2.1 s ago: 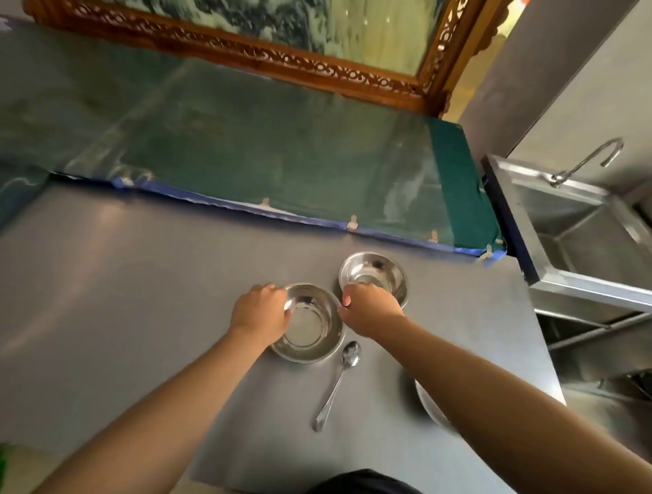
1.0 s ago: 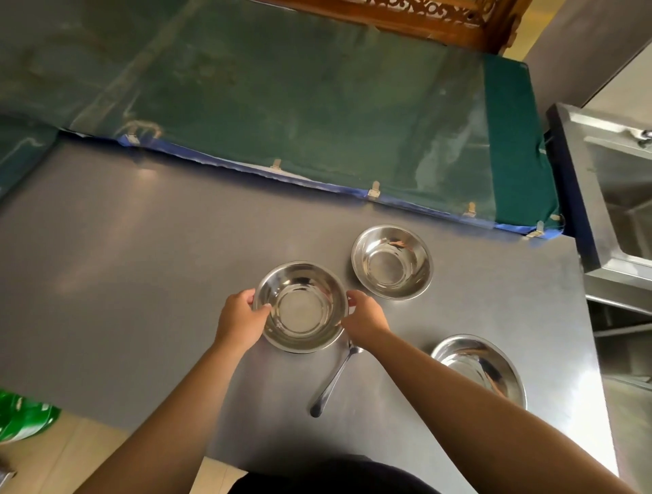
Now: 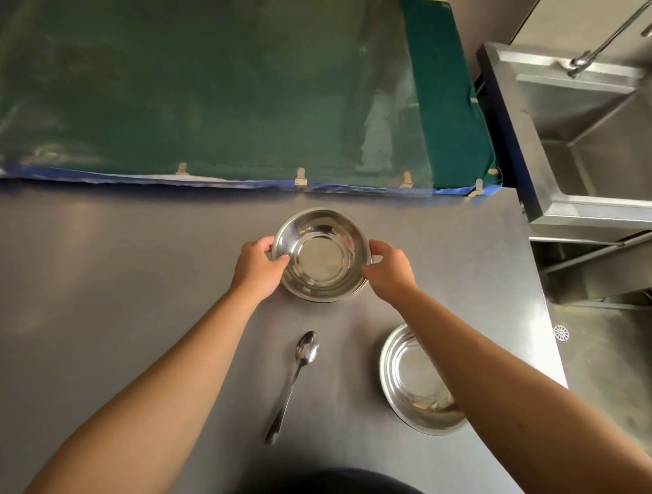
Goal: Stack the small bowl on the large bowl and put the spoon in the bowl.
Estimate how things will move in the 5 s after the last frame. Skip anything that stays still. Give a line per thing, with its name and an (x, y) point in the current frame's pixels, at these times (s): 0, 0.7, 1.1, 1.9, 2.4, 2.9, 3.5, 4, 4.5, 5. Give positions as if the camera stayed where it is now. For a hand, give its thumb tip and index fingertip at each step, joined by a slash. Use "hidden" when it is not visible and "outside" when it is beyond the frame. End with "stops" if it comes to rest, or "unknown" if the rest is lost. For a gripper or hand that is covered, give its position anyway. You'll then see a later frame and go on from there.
steel bowl: (321, 254) (332, 258) (341, 270) (373, 322) (378, 335) hidden hidden hidden hidden hidden
steel bowl: (425, 379) (425, 379) (425, 379) (440, 421) (432, 405) (407, 381) (401, 373) (396, 369) (387, 376) (370, 389)
metal spoon: (293, 383) (293, 383) (293, 383) (293, 383) (293, 383) (293, 383) (293, 383) (293, 383) (293, 383) (284, 371)
left hand: (285, 256)/(287, 246) (299, 278)/(289, 243) (304, 290)/(297, 253) (332, 339)/(328, 299) (355, 374)/(346, 337) (340, 366)/(342, 355) (348, 382)/(346, 343) (346, 377)/(334, 344) (292, 392)/(279, 368) (263, 391)/(267, 384)
right hand: (367, 269)/(357, 254) (381, 281)/(384, 258) (401, 320)/(405, 313) (454, 361)/(441, 356) (461, 364)/(454, 360) (448, 352)/(438, 343) (439, 347)/(430, 333) (448, 368)/(430, 340) (431, 384)/(425, 354) (412, 397)/(411, 367)

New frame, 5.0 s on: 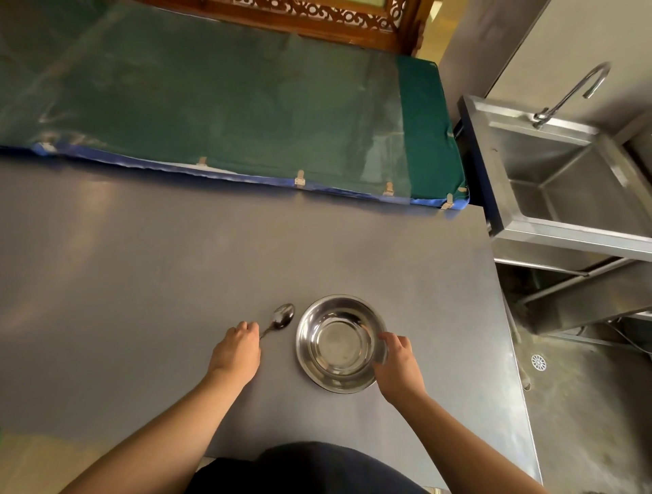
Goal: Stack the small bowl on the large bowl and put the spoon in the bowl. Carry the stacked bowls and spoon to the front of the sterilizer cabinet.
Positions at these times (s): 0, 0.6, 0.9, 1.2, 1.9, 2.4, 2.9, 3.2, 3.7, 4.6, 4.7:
steel bowl: (341, 343) (313, 333) (298, 320) (289, 313) (284, 311) (291, 318) (411, 375) outside outside hidden hidden
metal spoon: (269, 329) (267, 313) (270, 311) (274, 312) (258, 320) (263, 330) (394, 416) outside outside hidden hidden
left hand: (249, 343)/(252, 339) (248, 324)/(251, 322) (249, 322)/(255, 322) (245, 319)/(255, 313) (257, 301)/(246, 284) (262, 303)/(262, 302) (376, 343)/(375, 336) (581, 461)/(547, 406) outside unknown
right hand: (378, 360)/(379, 336) (354, 351)/(351, 330) (335, 342)/(334, 319) (326, 333)/(324, 314) (319, 330)/(328, 300) (330, 340)/(335, 318) (464, 413)/(466, 386) outside outside unknown

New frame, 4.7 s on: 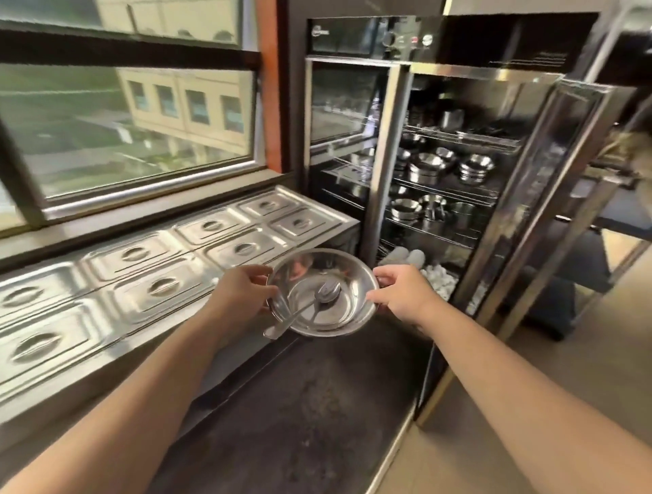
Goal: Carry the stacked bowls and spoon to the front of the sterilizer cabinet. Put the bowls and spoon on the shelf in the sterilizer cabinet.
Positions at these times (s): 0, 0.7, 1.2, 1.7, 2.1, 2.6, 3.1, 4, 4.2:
steel bowl: (322, 292) (403, 213) (412, 183) (439, 174) (458, 174) (467, 182) (473, 190) stops
metal spoon: (305, 309) (388, 226) (403, 193) (430, 182) (448, 183) (458, 190) (463, 198) (458, 198) (456, 199)
left hand: (277, 296)/(277, 272) (375, 209)/(375, 203) (389, 177)/(392, 174) (419, 168)/(422, 162) (440, 169)/(442, 167) (451, 175)/(454, 176) (460, 180)/(459, 183) (450, 184)/(449, 181) (441, 191)/(443, 187)
right hand: (367, 297)/(366, 277) (432, 215)/(432, 205) (434, 187)/(435, 180) (459, 178)/(464, 180) (477, 179)/(476, 172) (487, 185)/(481, 181) (491, 190)/(495, 190) (469, 189)/(468, 181) (465, 192)/(460, 187)

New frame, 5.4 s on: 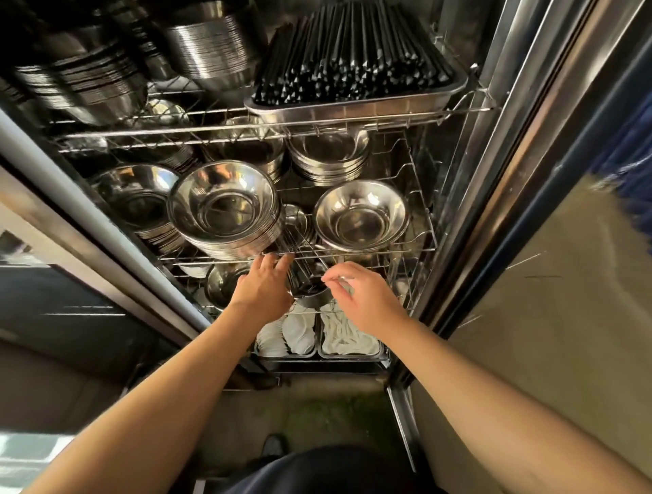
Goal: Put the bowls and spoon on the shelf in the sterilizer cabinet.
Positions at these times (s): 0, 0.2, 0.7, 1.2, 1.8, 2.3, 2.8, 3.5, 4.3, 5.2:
metal spoon: (322, 264) (323, 265) (319, 260) (319, 260) (310, 242) hidden hidden hidden hidden hidden
left hand: (286, 293)/(287, 250) (285, 292)/(287, 250) (285, 290)/(286, 248) (289, 289)/(288, 248) (296, 284)/(291, 250) (339, 250)/(329, 213) (341, 247)/(326, 218) (318, 249)/(308, 222) (334, 249)/(316, 217) (318, 249)/(304, 223)
right hand: (331, 281)/(323, 279) (330, 285)/(320, 286) (324, 287)/(313, 286) (324, 296)/(317, 288) (323, 283)/(316, 274) (355, 248)/(383, 204) (361, 249)/(397, 206) (344, 249)/(372, 214) (345, 237)/(369, 201) (349, 243)/(363, 215)

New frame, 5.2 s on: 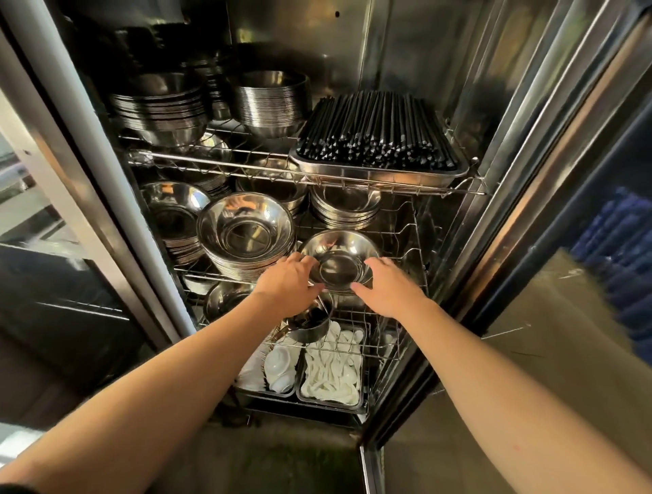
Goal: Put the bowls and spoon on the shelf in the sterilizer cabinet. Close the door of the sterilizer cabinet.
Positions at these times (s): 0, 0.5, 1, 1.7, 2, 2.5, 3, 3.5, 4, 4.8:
glass sterilizer cabinet door: (565, 326) (565, 326) (565, 326) outside outside outside (342, 393) (343, 289) (343, 252) (325, 221)
left hand: (323, 284)/(313, 259) (280, 334)/(277, 302) unknown
right hand: (351, 284)/(366, 261) (315, 343)/(331, 313) unknown

